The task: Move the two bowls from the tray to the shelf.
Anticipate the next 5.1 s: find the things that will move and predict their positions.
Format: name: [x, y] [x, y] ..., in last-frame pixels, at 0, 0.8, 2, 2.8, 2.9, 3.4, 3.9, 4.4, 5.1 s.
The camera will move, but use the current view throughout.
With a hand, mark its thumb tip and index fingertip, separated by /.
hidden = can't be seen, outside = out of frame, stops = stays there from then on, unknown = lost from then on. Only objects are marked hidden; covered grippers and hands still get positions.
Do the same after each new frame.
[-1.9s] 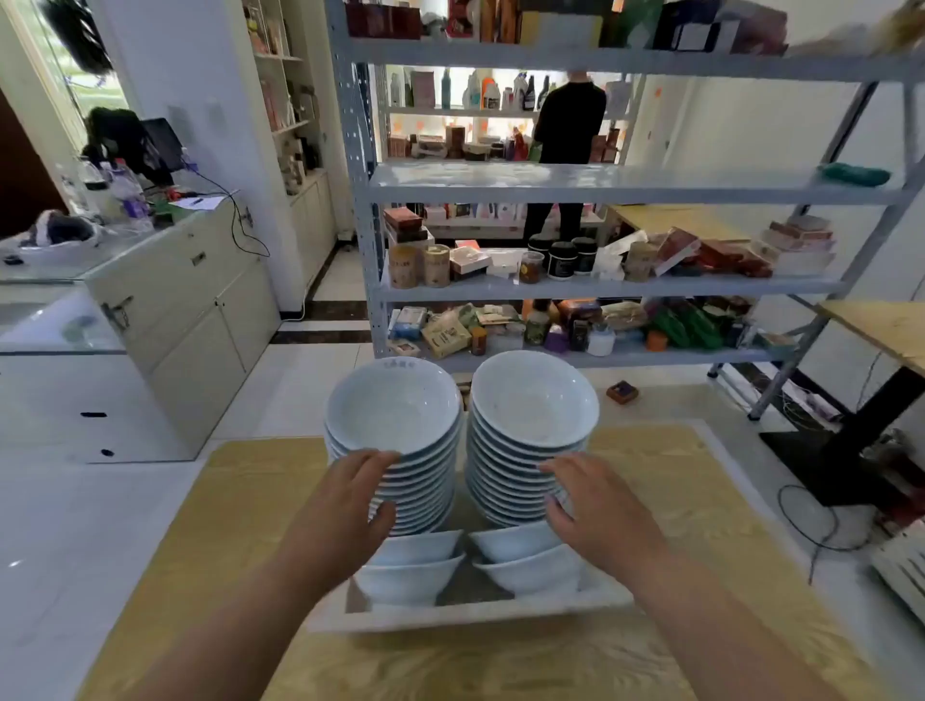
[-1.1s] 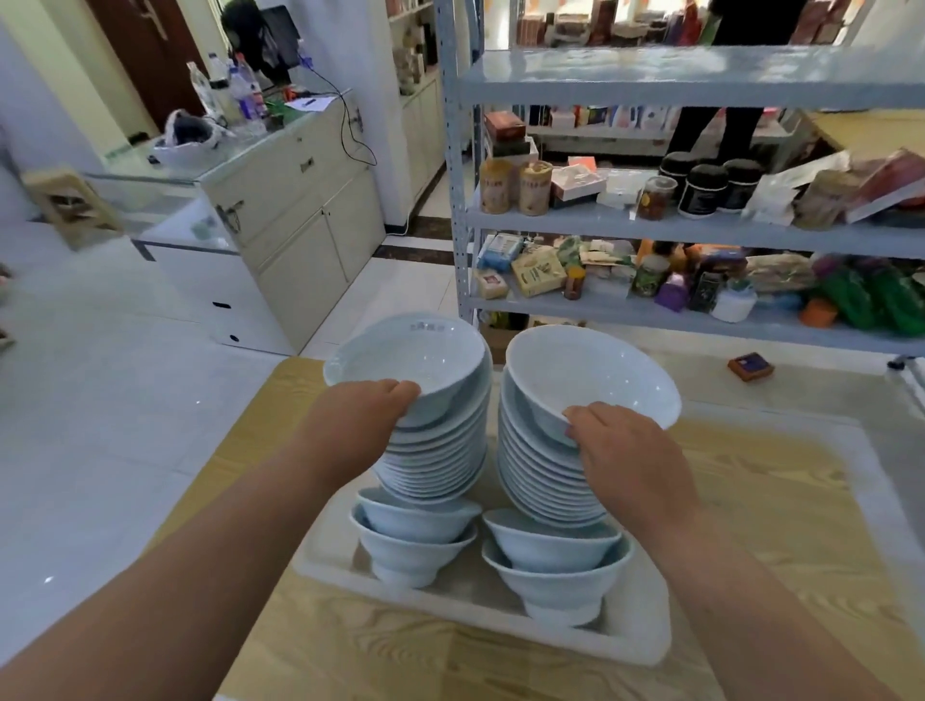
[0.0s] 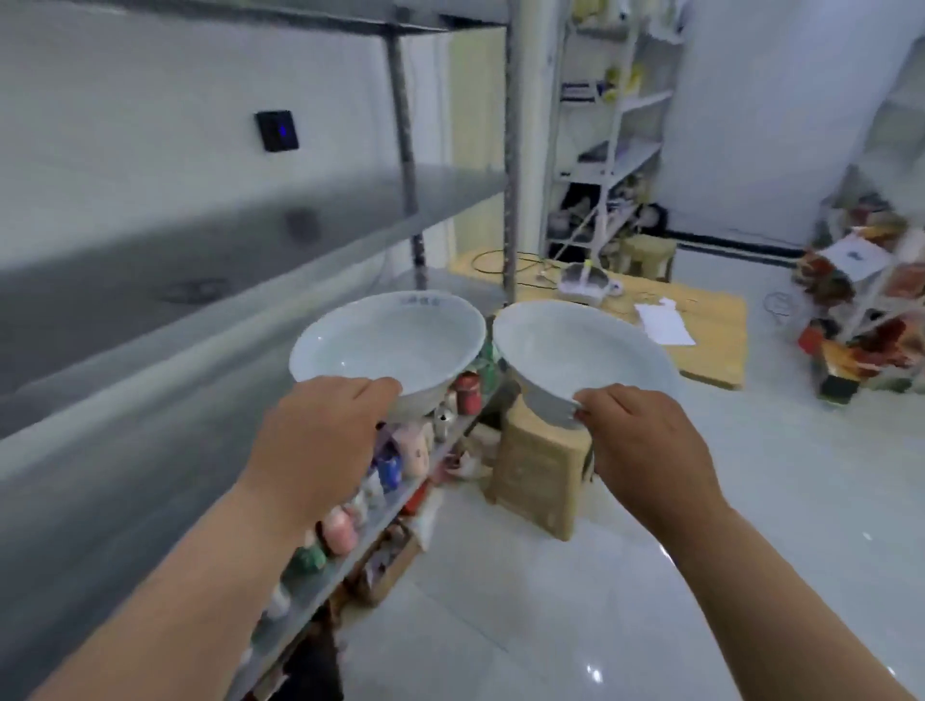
white ceramic bowl: [389, 347] outside outside outside outside stops
white ceramic bowl: [582, 358] outside outside outside outside stops
left hand: [348, 420]/[378, 399] outside outside outside outside outside/[3, 540] outside/[544, 693] outside unknown
right hand: [596, 421]/[582, 407] outside outside outside outside [162, 555]/[143, 517] outside outside unknown

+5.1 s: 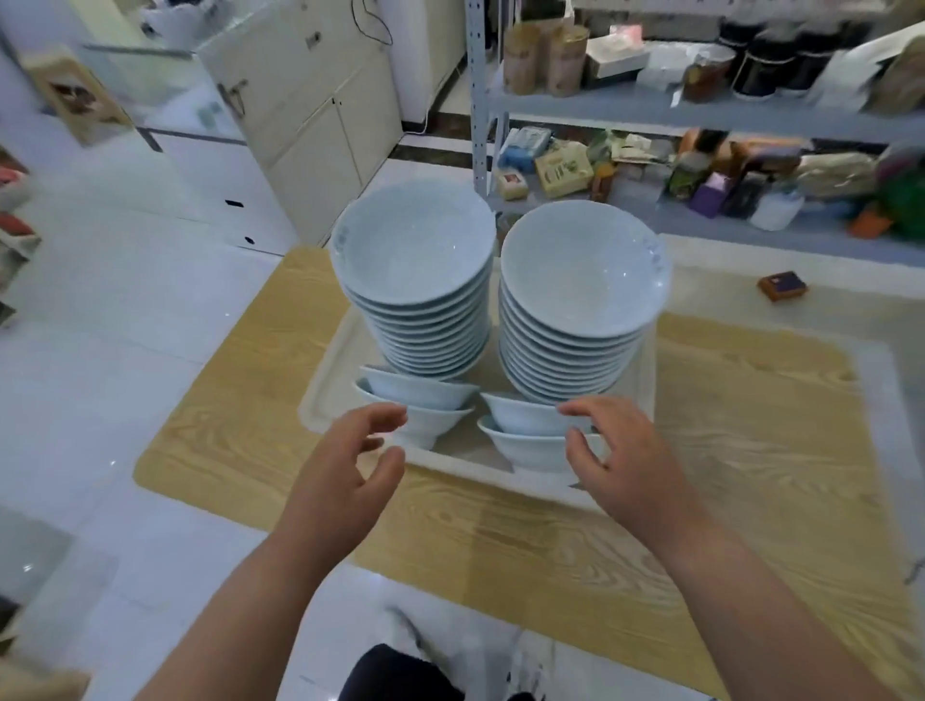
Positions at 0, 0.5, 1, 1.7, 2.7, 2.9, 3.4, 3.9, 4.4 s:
white ceramic bowl: [413, 243] [407, 238] [396, 242] outside hidden hidden hidden hidden hidden
white ceramic bowl: [585, 269] [594, 274] [591, 271] [166, 430] hidden hidden hidden hidden hidden
left hand: [398, 448]/[407, 409] [395, 304]/[409, 295] [347, 282]/[387, 276] outside unknown
right hand: [572, 430]/[561, 408] [572, 325]/[552, 302] [596, 316]/[576, 305] [215, 517]/[155, 531] unknown

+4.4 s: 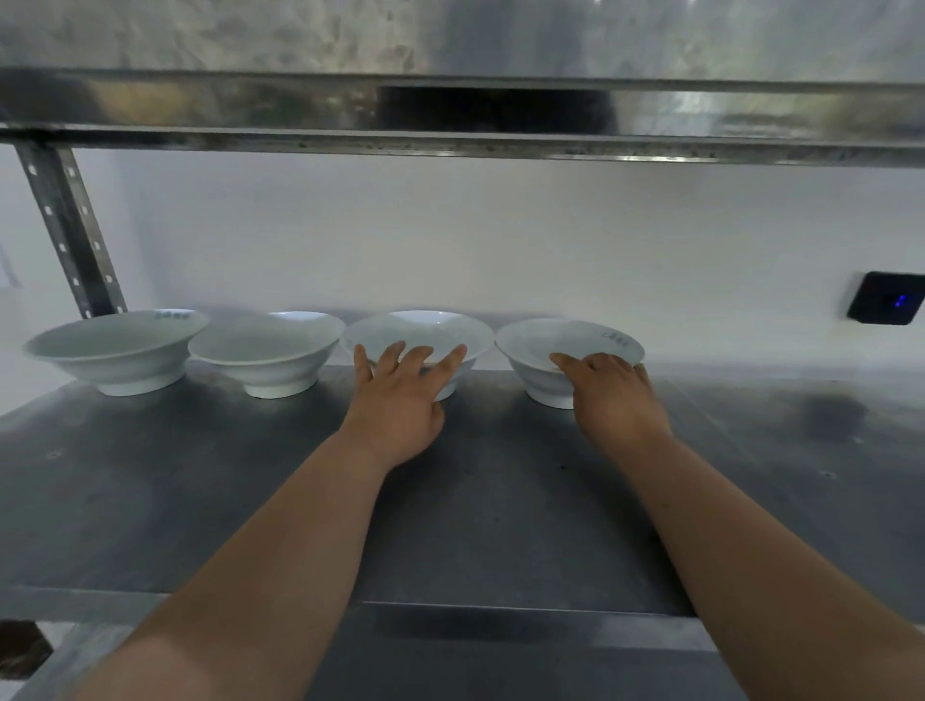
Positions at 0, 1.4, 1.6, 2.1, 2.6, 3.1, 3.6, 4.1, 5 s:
left hand: [437, 399]/[458, 340] outside unknown

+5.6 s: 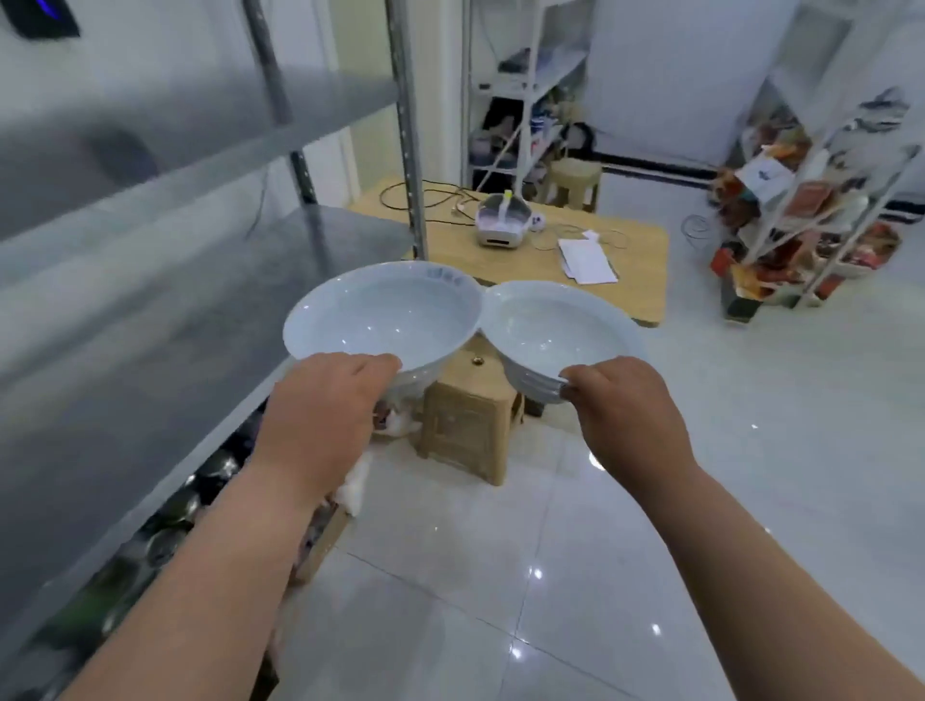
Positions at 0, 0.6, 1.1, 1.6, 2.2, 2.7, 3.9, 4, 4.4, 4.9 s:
white ceramic bowl: [384, 321] [193, 37] [10, 61] outside outside outside hidden hidden hidden hidden
white ceramic bowl: [561, 337] [364, 43] [196, 46] [79, 52] [42, 44] [40, 43] hidden hidden hidden hidden
left hand: [352, 409]/[378, 373] [155, 150]/[179, 97] outside/[14, 107] outside outside outside [393, 324]/[397, 301] [407, 324]/[415, 301] [499, 372]/[516, 357] [709, 643]/[763, 655]
right hand: [584, 399]/[572, 394] [375, 117]/[370, 110] [231, 118]/[228, 112] [118, 99]/[99, 99] [69, 98]/[51, 87] [62, 87]/[35, 78] [467, 311]/[454, 300] [487, 326]/[475, 314] [579, 451]/[576, 427] outside

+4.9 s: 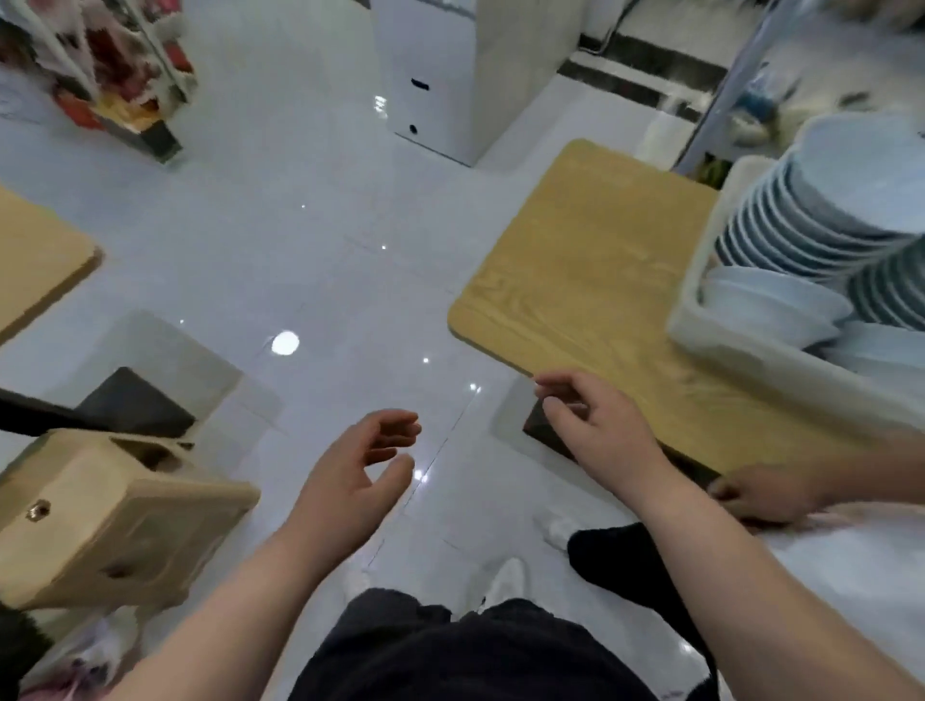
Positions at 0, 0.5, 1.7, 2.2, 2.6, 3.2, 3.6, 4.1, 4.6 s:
white ceramic bowl: [864, 171] [864, 171] [864, 171] [879, 163] [922, 126] [444, 389] outside hidden hidden
white ceramic bowl: hidden outside outside outside outside [604, 262] [131, 506] hidden hidden
left hand: [403, 458]/[418, 420] [578, 394]/[615, 372] [868, 222]/[898, 183] [843, 201]/[859, 219] [870, 209]/[903, 204] [462, 504]/[488, 467] outside unknown
right hand: [547, 400]/[532, 381] [718, 477]/[712, 451] outside outside outside [663, 330]/[647, 331] [270, 496]/[248, 525] outside unknown

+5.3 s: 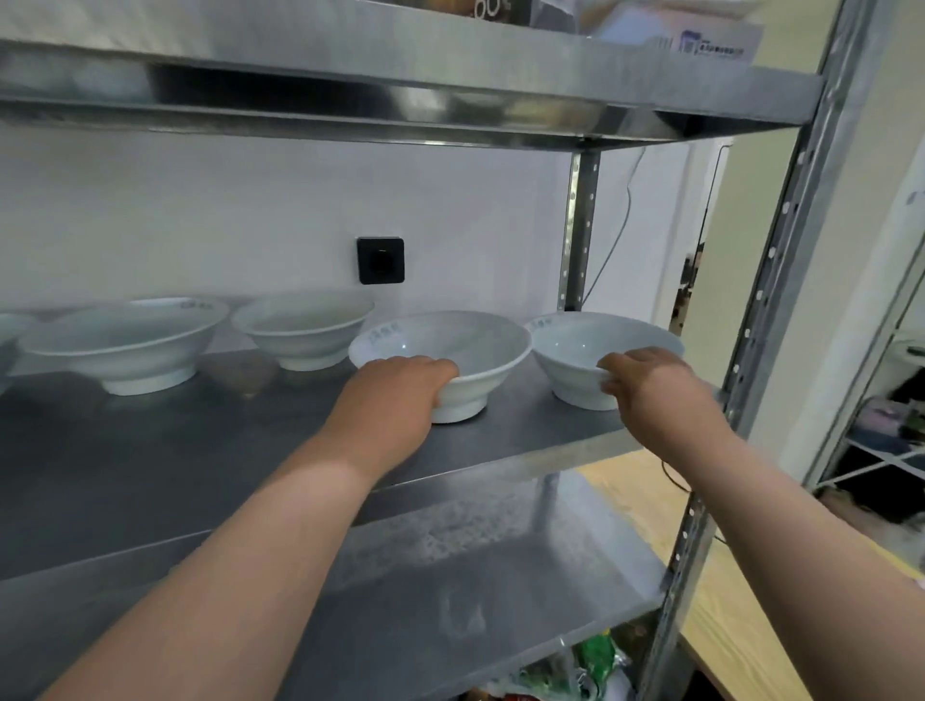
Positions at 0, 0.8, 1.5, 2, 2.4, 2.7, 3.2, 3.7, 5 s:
white ceramic bowl: [442, 360] [445, 313] [448, 308] [442, 316] [442, 316] hidden hidden hidden hidden
white ceramic bowl: [603, 356] [568, 306] [566, 305] [564, 312] [564, 312] hidden hidden hidden hidden
left hand: [418, 393]/[438, 389] [440, 340]/[456, 316] [481, 349]/[494, 301] [483, 350]/[492, 303] [479, 526]/[500, 488] outside outside unknown
right hand: [621, 387]/[615, 385] [570, 330]/[559, 317] [575, 326]/[551, 299] [567, 332]/[556, 301] [615, 514]/[592, 480] outside unknown

